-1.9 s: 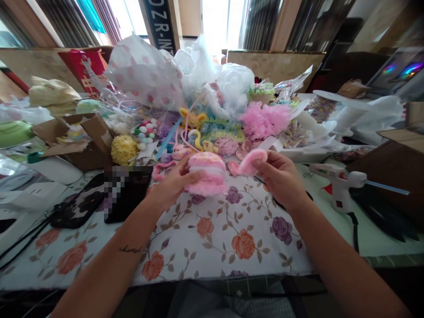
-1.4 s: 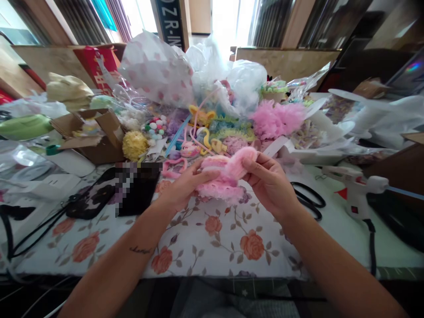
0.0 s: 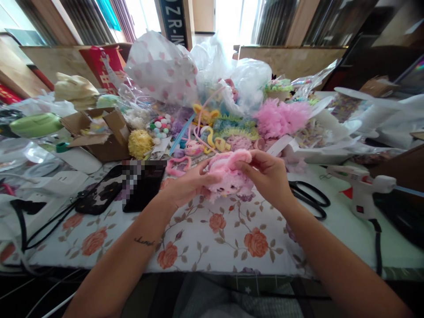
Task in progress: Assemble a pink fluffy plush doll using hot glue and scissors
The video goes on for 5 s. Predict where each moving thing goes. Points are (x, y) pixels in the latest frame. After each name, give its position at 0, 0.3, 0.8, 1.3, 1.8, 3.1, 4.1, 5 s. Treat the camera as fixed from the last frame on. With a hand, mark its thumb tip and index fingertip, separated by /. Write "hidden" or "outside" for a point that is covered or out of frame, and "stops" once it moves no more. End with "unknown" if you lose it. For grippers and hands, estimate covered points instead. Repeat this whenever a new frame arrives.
pink fluffy plush doll: (226, 178) (230, 177) (227, 174) (228, 177) (229, 178) (227, 178) (220, 165) (229, 179)
pink plush ear piece: (239, 159) (247, 156) (249, 152) (246, 156) (244, 158) (246, 158) (256, 169) (250, 159)
left hand: (226, 176)/(225, 159) (231, 190)/(226, 157) (230, 177)/(233, 169) (232, 181)/(232, 173) (232, 183)/(231, 170) (232, 183)/(222, 162) (224, 190)/(207, 144) (230, 181)/(230, 163)
right hand: (237, 162)/(237, 165) (248, 157)/(244, 162) (244, 156)/(241, 160) (241, 160)/(241, 164) (240, 162)/(240, 166) (240, 164)/(239, 163) (248, 171)/(244, 169) (243, 166)/(241, 167)

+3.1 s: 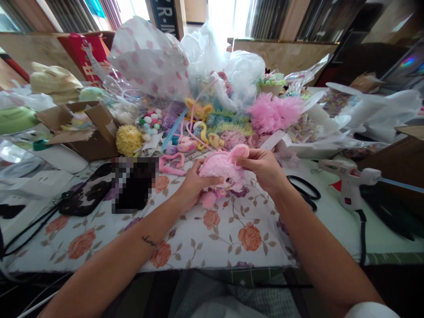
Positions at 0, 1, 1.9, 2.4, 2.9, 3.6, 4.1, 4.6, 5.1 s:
pink fluffy plush doll: (221, 174) (213, 160) (222, 175) (222, 175) (213, 167) (212, 166) (210, 162) (215, 159) (216, 155)
pink plush ear piece: (239, 154) (249, 164) (243, 154) (243, 152) (228, 149) (228, 155) (256, 134) (258, 166) (250, 162)
left hand: (225, 179)/(216, 158) (217, 186)/(199, 140) (223, 177)/(224, 159) (221, 174)/(226, 174) (218, 175)/(207, 148) (217, 179)/(204, 150) (215, 169)/(200, 143) (214, 168)/(206, 148) (256, 164)/(251, 165)
right hand: (234, 160)/(233, 159) (241, 166)/(237, 164) (236, 161)/(234, 162) (237, 160)/(236, 164) (225, 156)/(227, 160) (222, 164)/(222, 161) (246, 142)/(245, 144) (255, 172)/(254, 176) (251, 170)/(251, 168)

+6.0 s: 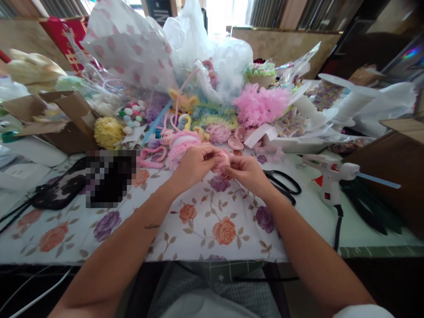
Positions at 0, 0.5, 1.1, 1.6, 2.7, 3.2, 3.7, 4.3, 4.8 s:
pink plush ear piece: (222, 159) (226, 158) (221, 160) (222, 155) (219, 159) (224, 154) (221, 158) (231, 157) (229, 160)
left hand: (223, 157)/(226, 159) (216, 141)/(219, 140) (229, 162)/(225, 158) (225, 158)/(219, 143) (223, 157)/(223, 158) (217, 149)/(219, 146) (224, 161)/(218, 169) (224, 157)/(224, 156) (217, 161)/(216, 163)
right hand: (219, 168)/(222, 171) (222, 164)/(224, 161) (227, 162)/(220, 162) (220, 165)/(221, 165) (219, 167)/(220, 171) (223, 161)/(221, 164) (226, 163)/(226, 160) (232, 157)/(235, 155) (227, 160)/(228, 160)

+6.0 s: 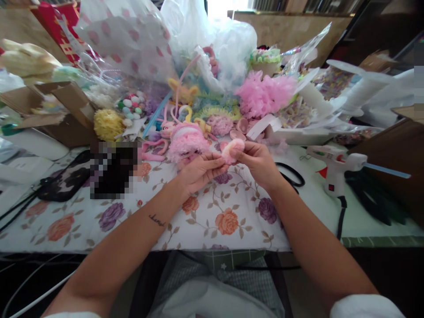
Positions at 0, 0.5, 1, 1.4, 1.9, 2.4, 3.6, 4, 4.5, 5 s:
pink plush ear piece: (233, 151) (236, 147) (218, 149) (220, 152) (226, 152) (216, 158) (214, 157) (208, 156) (210, 158) (207, 156)
left hand: (226, 160)/(224, 160) (226, 150)/(229, 153) (222, 150)/(219, 140) (229, 160)/(224, 139) (221, 164)/(229, 155) (221, 163)/(223, 155) (217, 163)/(221, 151) (212, 160)/(215, 148) (220, 161)/(218, 154) (214, 157)/(213, 147)
right hand: (231, 150)/(229, 154) (236, 144)/(232, 150) (233, 146)/(232, 151) (229, 154)/(233, 158) (223, 158)/(231, 164) (226, 160)/(225, 153) (223, 159)/(219, 160) (225, 155)/(222, 155) (219, 160)/(221, 164) (221, 162)/(218, 155)

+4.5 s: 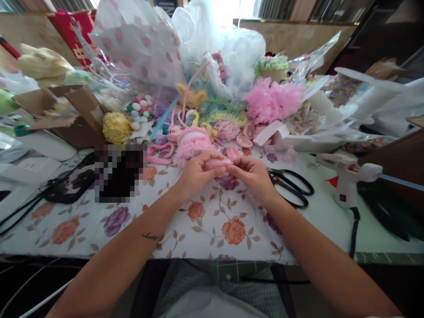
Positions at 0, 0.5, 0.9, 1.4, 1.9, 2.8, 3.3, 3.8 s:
pink plush ear piece: (218, 164) (215, 162) (215, 163) (215, 165) (213, 162) (213, 165) (217, 165) (206, 164)
white hot glue gun: (348, 174) (348, 174) (348, 174) (348, 174) (348, 174) (348, 174) (348, 174) (368, 174)
left hand: (228, 168)/(226, 160) (223, 163)/(221, 153) (224, 166)/(220, 154) (224, 170)/(221, 159) (223, 167)/(220, 157) (224, 167)/(220, 166) (227, 165)/(220, 164) (214, 163)/(209, 158)
right hand: (227, 167)/(228, 170) (230, 169)/(226, 162) (229, 170)/(226, 168) (231, 171)/(224, 172) (228, 171)/(223, 168) (227, 172)/(223, 172) (352, 186)/(383, 183) (324, 181)/(324, 184)

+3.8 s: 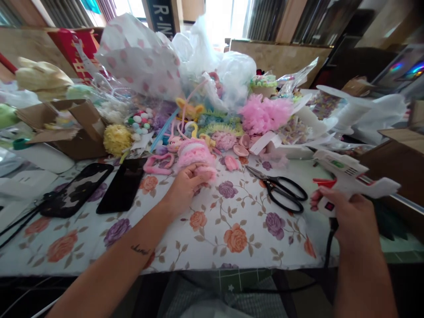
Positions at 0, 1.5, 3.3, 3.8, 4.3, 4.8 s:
pink plush ear piece: (206, 174) (200, 170) (202, 170) (209, 175) (212, 177) (214, 178)
white hot glue gun: (349, 179) (252, 194) hidden (333, 179) (329, 178) (329, 178)
left hand: (214, 173)/(209, 168) (211, 170)/(207, 168) (209, 168)/(203, 169) (214, 176)/(212, 172) (215, 181)/(222, 179) (217, 181)/(219, 176)
right hand: (314, 186)/(314, 189) (238, 207)/(240, 221) unknown

